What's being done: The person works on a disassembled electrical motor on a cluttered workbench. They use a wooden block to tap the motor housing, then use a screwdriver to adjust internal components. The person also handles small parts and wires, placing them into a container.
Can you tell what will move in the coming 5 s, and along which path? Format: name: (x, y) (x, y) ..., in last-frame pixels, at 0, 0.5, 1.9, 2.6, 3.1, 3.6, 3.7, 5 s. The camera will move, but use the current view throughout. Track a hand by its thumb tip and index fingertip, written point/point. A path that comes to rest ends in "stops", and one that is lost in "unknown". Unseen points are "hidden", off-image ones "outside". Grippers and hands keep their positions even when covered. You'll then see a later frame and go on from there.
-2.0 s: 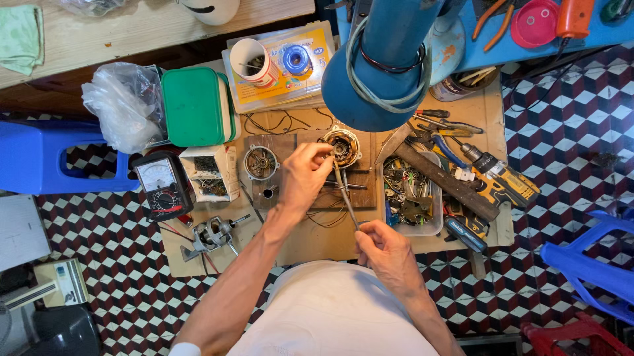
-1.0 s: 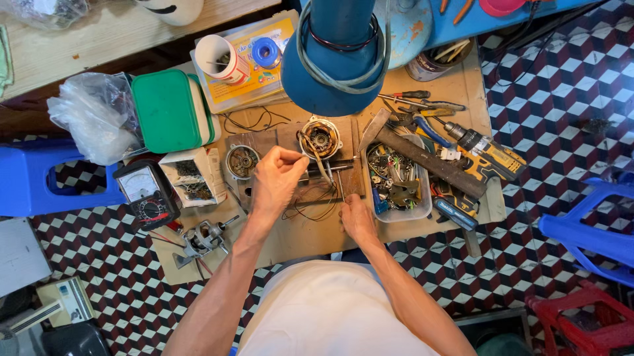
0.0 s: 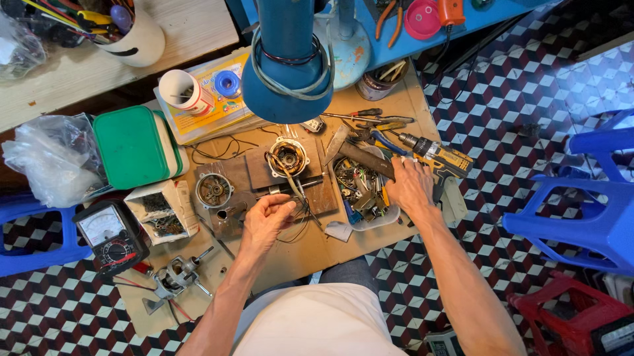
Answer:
wooden-handled hammer: (365, 158) (346, 240) (280, 245) stops
yellow and black cordless drill: (439, 161) (439, 161) (431, 160) (432, 163) (456, 157) (446, 60) (436, 61) (400, 81)
left hand: (291, 204)/(288, 199) (283, 222)/(284, 221) (352, 201)/(349, 199) (339, 224)/(331, 210) (344, 215)/(333, 211) (346, 214)/(330, 202) (345, 214)/(330, 202) (341, 221)/(332, 204)
right hand: (390, 178)/(395, 156) (361, 273)/(370, 264) (427, 158)/(436, 146) (420, 193)/(433, 192) (433, 189)/(444, 191) (427, 97)/(432, 95) (420, 95)/(426, 93) (383, 223)/(397, 204)

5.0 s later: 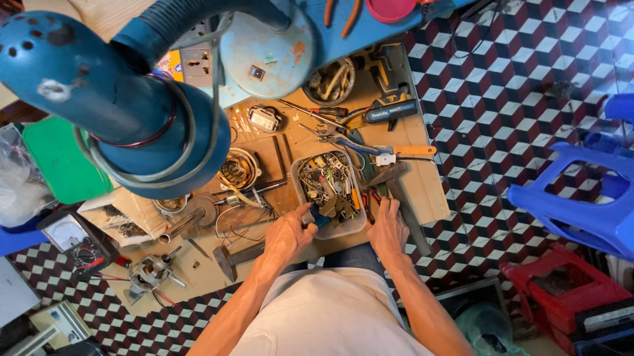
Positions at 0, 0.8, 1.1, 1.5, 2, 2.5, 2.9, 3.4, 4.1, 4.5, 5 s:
clear plastic tub of small metal parts: (328, 193) (326, 191) (331, 188) (333, 186) (333, 202) (335, 203) (338, 215) stops
small metal bushing: hidden hidden hidden hidden hidden hidden hidden (254, 211) (236, 196) (234, 192) (235, 188)
thin pointed metal tweezers: (313, 133) (313, 133) (313, 133) (313, 133) (313, 133) (313, 133) hidden hidden (202, 258) (193, 249) (191, 237)
left hand: (312, 228)/(307, 203) (298, 238)/(293, 211) (294, 242)/(289, 216) (301, 239)/(295, 211) (309, 234)/(300, 207) (307, 231)/(297, 203) (299, 232)/(301, 220) (252, 222)/(251, 207) (235, 202)/(230, 191) (232, 199)/(227, 189) (234, 193)/(229, 184)
right hand: (365, 220)/(383, 200) (330, 212)/(342, 211) (319, 222)/(323, 218) (358, 194)/(362, 184) (363, 205)/(366, 203) (337, 141)/(341, 145) (319, 128)/(317, 127) (303, 147)/(305, 140) (229, 246)/(223, 233) (221, 236)/(212, 225) (217, 226)/(211, 214)

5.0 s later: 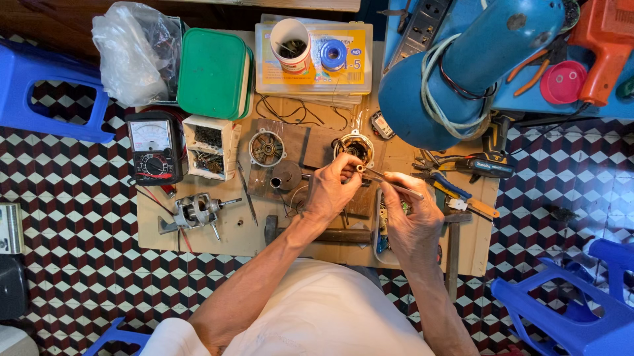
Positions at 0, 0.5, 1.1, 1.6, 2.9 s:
small metal bushing: (360, 169) (360, 166) (364, 158) (364, 157) (354, 156)
thin pointed metal tweezers: (392, 184) (391, 181) (395, 177) (395, 173) (367, 165)
left hand: (359, 173)/(359, 164) (360, 170)/(360, 160) (366, 162)/(364, 154) (366, 161)/(364, 152) (323, 170)/(317, 147)
right hand: (385, 188)/(390, 176) (383, 185)/(389, 172) (386, 180)/(394, 166) (386, 177)/(393, 164) (363, 168)/(365, 160)

